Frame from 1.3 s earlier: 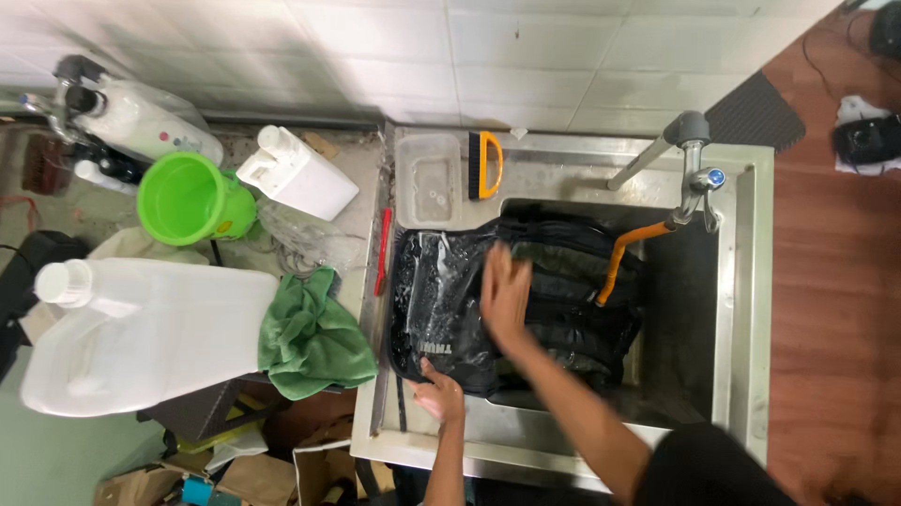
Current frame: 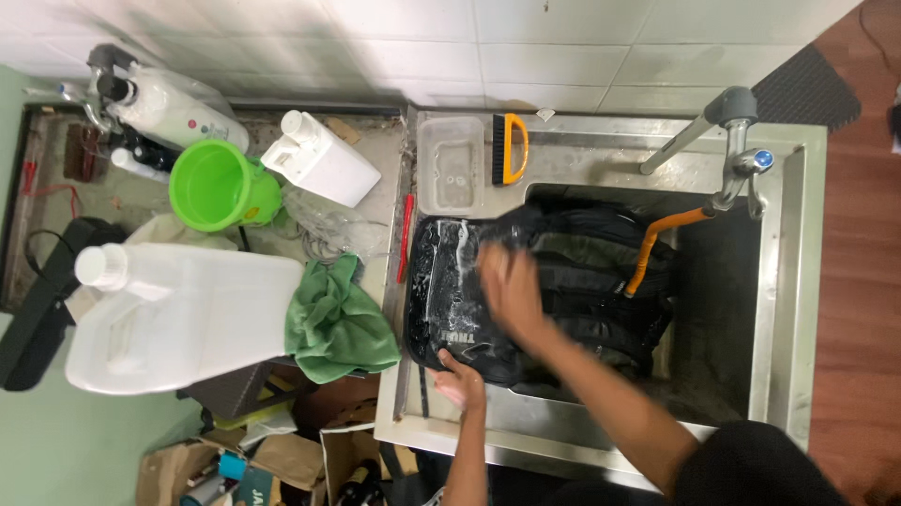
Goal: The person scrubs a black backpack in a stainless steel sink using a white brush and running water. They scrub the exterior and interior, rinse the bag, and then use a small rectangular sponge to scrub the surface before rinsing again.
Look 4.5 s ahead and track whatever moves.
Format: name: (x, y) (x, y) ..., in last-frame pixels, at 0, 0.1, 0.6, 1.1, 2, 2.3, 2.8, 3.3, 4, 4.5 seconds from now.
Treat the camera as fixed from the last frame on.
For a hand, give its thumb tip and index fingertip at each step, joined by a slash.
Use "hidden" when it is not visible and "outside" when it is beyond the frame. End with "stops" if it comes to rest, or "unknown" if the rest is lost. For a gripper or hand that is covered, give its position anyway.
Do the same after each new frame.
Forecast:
small wooden scrub brush: (491, 261) (476, 344) (461, 296) (451, 249) (490, 322) (480, 351) (670, 363) (675, 367) (688, 350) (631, 329)
orange faucet hose: (649, 236) (649, 236) (649, 236) (649, 236) (649, 236) (649, 236) (649, 236) (649, 236) (561, 251) (549, 268)
left hand: (440, 352)/(420, 362) (437, 351)/(422, 359) (434, 352)/(433, 359) (438, 354)/(436, 357) (439, 348)/(447, 357) (434, 346)/(442, 356) (512, 263)/(499, 240) (533, 249)/(519, 222) (600, 269)/(597, 270) (578, 304)/(568, 301)
right hand: (483, 277)/(485, 270) (476, 341)/(477, 336) (458, 298)/(460, 312) (444, 260)/(447, 250) (477, 333)/(494, 331) (479, 361)/(479, 350) (681, 348)/(679, 334) (698, 362)/(683, 351) (701, 349)/(697, 344) (641, 333)/(636, 320)

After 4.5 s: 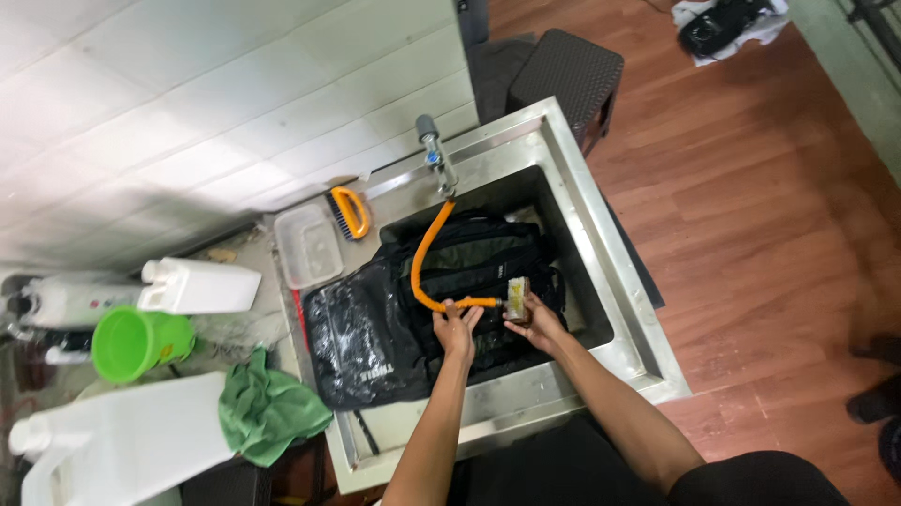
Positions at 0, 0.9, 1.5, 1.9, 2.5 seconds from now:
orange faucet hose: (417, 281) (419, 283) (425, 284) (429, 281) (437, 286)
left hand: (446, 298)/(447, 299) (446, 300)/(452, 299) (444, 300)/(450, 298) (450, 305)/(455, 304) (464, 313)/(468, 311)

